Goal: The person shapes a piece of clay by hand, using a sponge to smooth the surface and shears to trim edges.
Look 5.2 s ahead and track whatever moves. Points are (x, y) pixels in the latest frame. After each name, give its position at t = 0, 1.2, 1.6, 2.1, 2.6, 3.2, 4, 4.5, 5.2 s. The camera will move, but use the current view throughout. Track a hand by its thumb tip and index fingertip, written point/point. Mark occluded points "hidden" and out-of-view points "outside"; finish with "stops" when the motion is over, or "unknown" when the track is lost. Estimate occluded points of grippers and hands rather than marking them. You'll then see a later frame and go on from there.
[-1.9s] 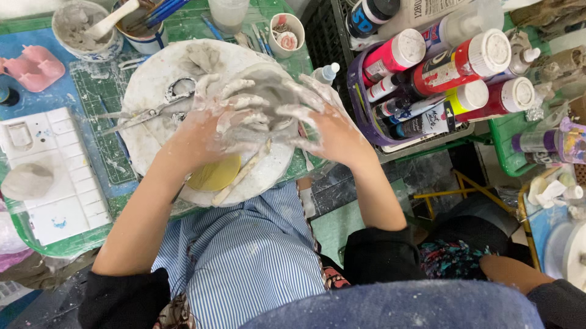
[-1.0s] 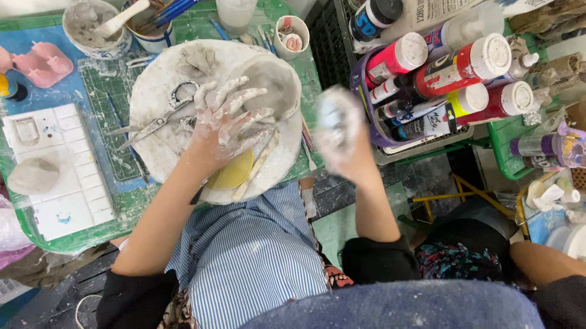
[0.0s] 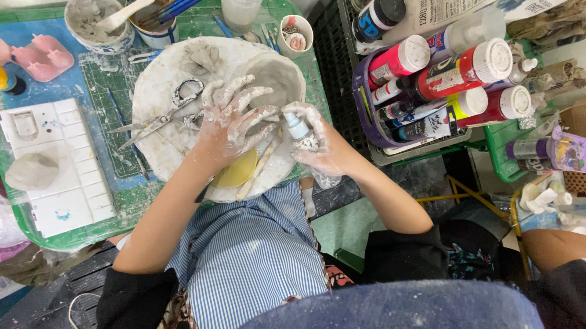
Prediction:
small clear spray bottle with blue cap: (304, 139) (358, 102) (329, 96) (325, 97) (328, 95) (328, 95) (340, 113) (302, 132) (335, 111)
grey clay bowl: (273, 90) (274, 93) (274, 89) (274, 88) (275, 87) (276, 89) (278, 84) (282, 79) (281, 76)
left hand: (269, 132)/(272, 112) (267, 130)/(270, 114) (267, 131)/(265, 111) (272, 132)/(274, 106) (273, 126)/(273, 108) (271, 130)/(271, 117) (277, 124)/(273, 113) (280, 111)/(281, 100) (282, 120)/(279, 105)
right hand: (294, 156)/(288, 113) (353, 99)/(401, 73) (315, 102)/(359, 77) (314, 108)/(338, 82) (281, 131)/(285, 109) (327, 108)/(341, 95) (322, 118)/(344, 90) (294, 147)/(299, 112) (319, 122)/(339, 92)

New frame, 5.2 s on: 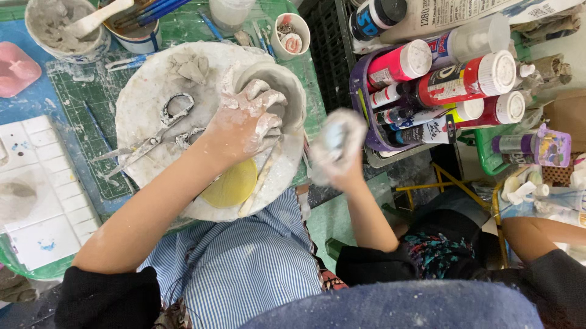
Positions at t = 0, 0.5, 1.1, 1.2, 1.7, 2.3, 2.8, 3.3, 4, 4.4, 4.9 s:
small clear spray bottle with blue cap: (334, 140) (320, 91) (322, 91) stops
grey clay bowl: (274, 98) (269, 97) (259, 103) (257, 100) (260, 98) (257, 95) (259, 95) (253, 89) (254, 90) stops
left hand: (276, 145)/(273, 130) (272, 142)/(272, 121) (252, 149)/(255, 134) (255, 145)/(257, 128) (257, 145)/(254, 127) (261, 142)/(256, 113) (272, 150)/(262, 100) (249, 136)/(251, 111) (262, 135)/(259, 115) (256, 137)/(253, 98) (258, 151)/(255, 91)
right hand: (316, 146)/(338, 119) (304, 97)/(345, 64) (290, 139)/(282, 126) (287, 137)/(279, 123) (286, 140)/(283, 118) (285, 144)/(278, 108) (277, 141)/(267, 101) (288, 125)/(270, 108) (294, 123)/(281, 109) (282, 133)/(280, 94) (288, 139)/(278, 94)

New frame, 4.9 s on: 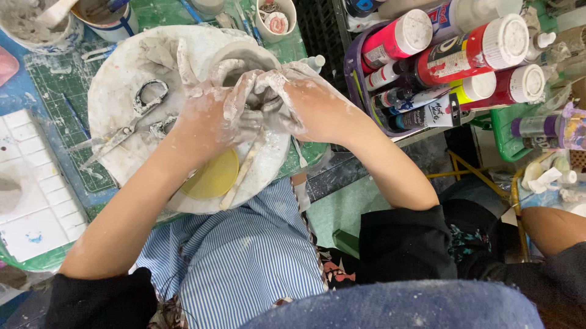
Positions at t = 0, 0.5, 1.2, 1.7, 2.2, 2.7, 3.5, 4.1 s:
grey clay bowl: (247, 78) (248, 81) (250, 85) (251, 93) (250, 87) (251, 92) (255, 98) (259, 101)
left hand: (252, 138)/(245, 75) (251, 141)/(243, 82) (250, 132)/(236, 84) (245, 134)/(233, 87) (258, 137)/(254, 111) (246, 131)/(247, 119) (243, 138)/(242, 115) (245, 148)/(249, 121)
right hand: (281, 124)/(268, 77) (285, 127)/(279, 84) (274, 128)/(267, 98) (283, 129)/(273, 101) (283, 127)/(273, 106) (282, 132)/(275, 114) (289, 139)/(277, 112) (271, 149)/(271, 116)

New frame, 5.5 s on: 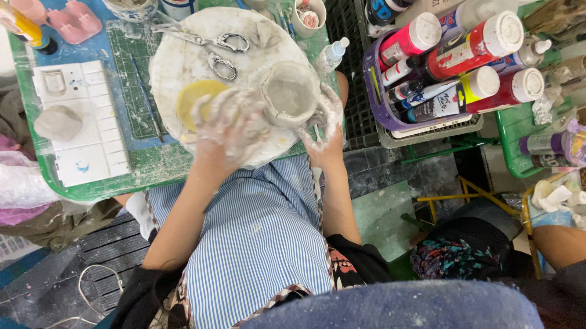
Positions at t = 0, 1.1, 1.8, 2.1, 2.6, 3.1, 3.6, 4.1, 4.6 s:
grey clay bowl: (290, 94) (287, 92) (282, 86) (283, 85) (282, 85) (282, 85) (284, 87) (286, 83) (283, 92)
left hand: (267, 133)/(258, 102) (259, 127)/(262, 101) (262, 126)/(268, 98) (259, 126)/(269, 99) (264, 128)/(268, 98) (261, 126)/(269, 99) (264, 121)/(268, 92) (258, 111)/(265, 96) (260, 126)/(272, 78)
right hand: (294, 127)/(314, 96) (277, 126)/(284, 105) (288, 130)/(284, 104) (280, 126)/(280, 100) (280, 121)/(283, 102) (271, 117)/(274, 91) (283, 125)/(287, 108) (285, 125)/(282, 102) (280, 133)/(282, 106)

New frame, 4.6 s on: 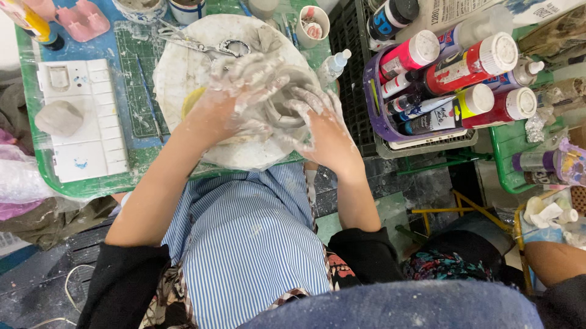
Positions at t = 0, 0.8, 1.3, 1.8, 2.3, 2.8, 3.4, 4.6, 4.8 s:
grey clay bowl: (291, 96) (293, 89) (293, 92) (293, 87) (293, 89) (291, 90) (283, 104) (269, 118) (267, 121)
left hand: (267, 128)/(281, 82) (271, 116)/(276, 97) (274, 104)/(273, 103) (269, 112)/(278, 94) (274, 115)/(278, 100) (253, 137)/(249, 99) (247, 138)/(236, 102) (265, 157)/(244, 91) (264, 162)/(238, 90)
right hand: (286, 136)/(290, 109) (284, 129)/(284, 110) (284, 132)/(291, 108) (294, 125)/(300, 105) (288, 123)/(294, 105) (275, 118)/(283, 108) (293, 117)/(296, 102) (296, 111)/(297, 82) (308, 121)/(305, 94)

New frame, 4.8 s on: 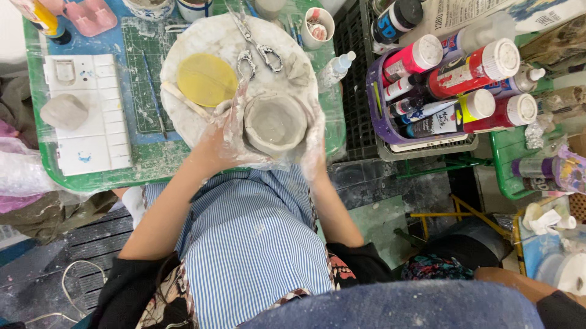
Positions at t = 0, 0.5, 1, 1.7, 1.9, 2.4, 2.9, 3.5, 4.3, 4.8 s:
grey clay bowl: (275, 122) (270, 124) (272, 122) (273, 121) (271, 122) (270, 123) (271, 121) (269, 123) (262, 125) (259, 126)
left hand: (271, 163)/(247, 92) (268, 164)/(243, 91) (274, 160)/(239, 79) (275, 167)/(240, 89) (276, 162)/(255, 88) (276, 162)/(253, 83) (272, 158)/(237, 90) (264, 163)/(220, 83) (252, 152)/(254, 132) (251, 160)/(249, 136)
right hand: (314, 124)/(312, 97) (287, 132)/(300, 98) (311, 115)/(302, 94) (334, 110)/(307, 81) (315, 114)/(302, 90) (301, 120)/(299, 96) (325, 109)/(300, 86) (312, 124)/(312, 85) (276, 154)/(269, 132) (275, 159)/(266, 135)

